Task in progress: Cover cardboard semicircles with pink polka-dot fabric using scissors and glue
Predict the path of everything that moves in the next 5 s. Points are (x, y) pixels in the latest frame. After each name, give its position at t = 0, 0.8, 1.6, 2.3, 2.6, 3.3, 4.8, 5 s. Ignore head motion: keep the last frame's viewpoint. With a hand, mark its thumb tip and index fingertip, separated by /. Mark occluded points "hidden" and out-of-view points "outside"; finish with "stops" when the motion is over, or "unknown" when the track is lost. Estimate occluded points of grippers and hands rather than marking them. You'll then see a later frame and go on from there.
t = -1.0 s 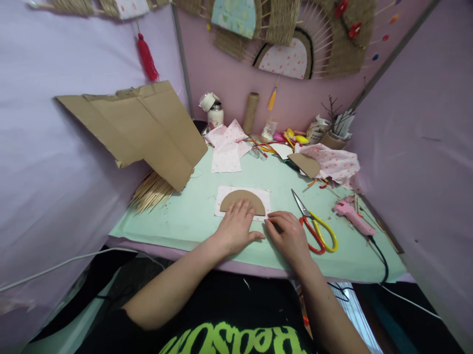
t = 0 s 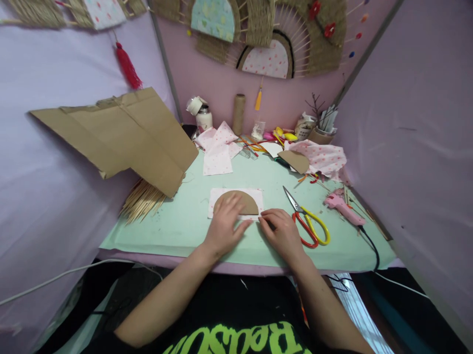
left hand: (249, 221)/(247, 206) (209, 218)/(210, 214) (208, 215)/(210, 218) (213, 214)/(212, 191) (216, 218)/(213, 190) (216, 218)/(214, 190) (228, 216)/(229, 196) (265, 234)/(255, 206)
right hand: (261, 218)/(259, 221) (269, 219)/(265, 216) (266, 215)/(265, 218) (252, 214)/(250, 198) (244, 219)/(243, 190) (244, 217)/(244, 191) (271, 191)/(268, 185) (278, 191)/(273, 187)

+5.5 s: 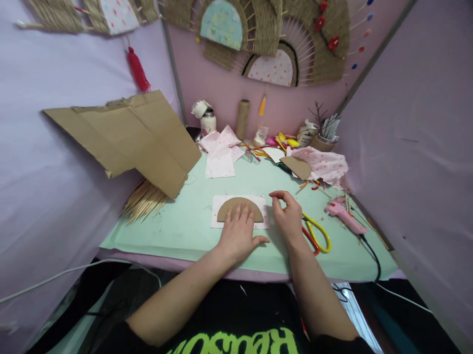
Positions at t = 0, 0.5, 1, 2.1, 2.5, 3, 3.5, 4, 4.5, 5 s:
left hand: (269, 238)/(255, 210) (270, 242)/(254, 210) (269, 241)/(253, 209) (266, 238)/(254, 210) (265, 237)/(254, 208) (219, 202)/(231, 185) (217, 203)/(231, 184) (217, 203)/(231, 184) (217, 203)/(231, 185) (232, 207)/(242, 210)
right hand: (276, 198)/(271, 195) (276, 199)/(270, 197) (263, 204)/(258, 199) (264, 208)/(255, 198) (264, 208)/(256, 197) (249, 221)/(247, 199) (248, 222)/(246, 199) (248, 224)/(246, 200) (248, 222)/(247, 199) (273, 201)/(265, 197)

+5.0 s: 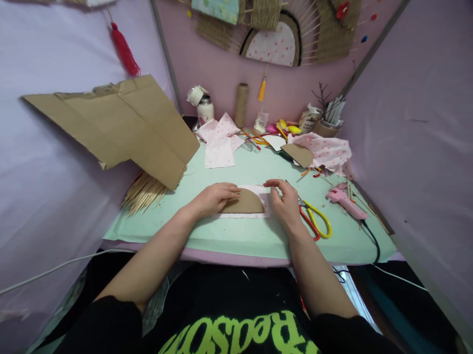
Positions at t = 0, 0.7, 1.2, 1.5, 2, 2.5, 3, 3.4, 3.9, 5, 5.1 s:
left hand: (232, 197)/(242, 199) (231, 214)/(238, 195) (232, 213)/(238, 194) (232, 212)/(238, 194) (232, 199)/(236, 185) (229, 198)/(243, 180) (234, 212)/(252, 198) (234, 214)/(250, 201) (234, 214)/(248, 203) (226, 194)/(230, 173) (226, 195)/(231, 175)
right hand: (274, 189)/(265, 186) (262, 196)/(257, 192) (264, 197)/(257, 193) (264, 197)/(258, 192) (276, 188)/(270, 184) (290, 184)/(286, 181) (287, 184)/(283, 181) (284, 184)/(279, 182) (278, 185)/(273, 184) (336, 200)/(343, 196) (339, 198)/(345, 197)

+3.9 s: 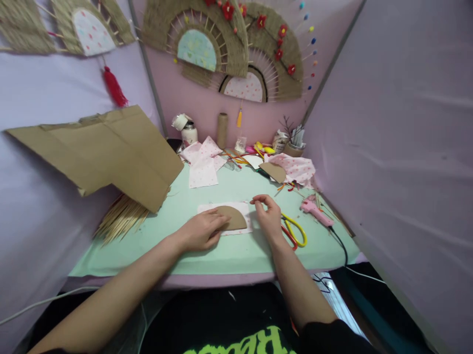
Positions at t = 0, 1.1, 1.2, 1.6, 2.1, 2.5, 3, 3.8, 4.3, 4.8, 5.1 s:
brown cardboard semicircle: (225, 218) (225, 218) (225, 218) (227, 218) (228, 219) (203, 192) (201, 215) (214, 231) stops
pink hot glue gun: (314, 210) (312, 207) (312, 208) (350, 200) (320, 201) (292, 202) (268, 213) (247, 222) (247, 221) (252, 218) (254, 217)
left hand: (219, 233)/(232, 220) (211, 213)/(214, 193) (211, 214)/(215, 194) (226, 229)/(230, 210) (228, 229)/(227, 215) (204, 194)/(203, 182) (188, 210)/(211, 200) (202, 233)/(221, 217) (205, 234)/(223, 216) (204, 232)/(224, 214) (204, 232)/(224, 211)
right hand: (257, 201)/(253, 201) (309, 211)/(315, 207) (311, 210)/(316, 208) (348, 206)/(341, 207) (327, 208)/(306, 203) (301, 209)/(277, 208) (279, 219)/(256, 219) (253, 229)/(233, 237) (253, 227)/(236, 239) (258, 224)/(241, 236) (260, 222)/(245, 234)

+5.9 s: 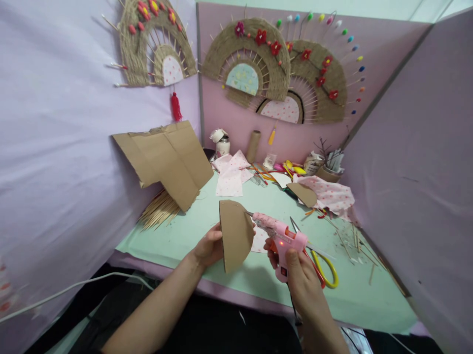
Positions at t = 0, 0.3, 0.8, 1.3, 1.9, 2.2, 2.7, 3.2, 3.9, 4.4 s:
brown cardboard semicircle: (235, 234) (235, 234) (233, 231) (228, 225) (224, 220) (224, 219) (223, 217) (226, 217) (244, 240) (240, 235)
pink hot glue gun: (282, 237) (283, 238) (283, 240) (280, 243) (277, 249) (278, 252) (278, 256) (283, 258) (283, 246) (279, 249)
left hand: (224, 233)/(245, 219) (225, 232)/(246, 219) (223, 230)/(244, 218) (219, 224)/(235, 207) (216, 220)/(231, 203) (215, 220)/(229, 202) (215, 218)/(228, 202) (220, 218)/(230, 204) (236, 243)/(247, 220) (233, 235)/(243, 219)
right hand: (288, 246)/(267, 243) (288, 246)/(269, 248) (288, 248)/(271, 253) (285, 249)/(269, 257) (283, 259)/(266, 261) (284, 259)/(269, 266) (280, 263)/(269, 273) (290, 266)/(271, 276) (290, 255)/(270, 257) (285, 257)/(268, 268)

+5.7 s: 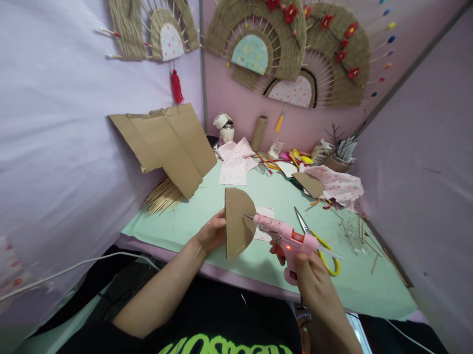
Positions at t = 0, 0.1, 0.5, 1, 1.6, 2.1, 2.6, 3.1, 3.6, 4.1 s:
brown cardboard semicircle: (239, 222) (240, 222) (240, 222) (235, 209) (255, 210) (257, 215) (251, 218) stops
pink hot glue gun: (288, 238) (287, 238) (286, 239) (351, 233) (353, 237) (354, 243) stops
left hand: (228, 220)/(243, 210) (229, 222)/(244, 210) (230, 220)/(246, 207) (227, 207)/(239, 196) (247, 223)/(252, 203) (256, 231)/(259, 205) (237, 228)/(238, 203) stops
right hand: (295, 248)/(272, 250) (293, 246)/(272, 253) (289, 247)/(275, 256) (348, 239)/(332, 244) (349, 234)/(362, 226) (265, 226)/(268, 208) (264, 229)/(269, 210) (263, 231)/(265, 212) stops

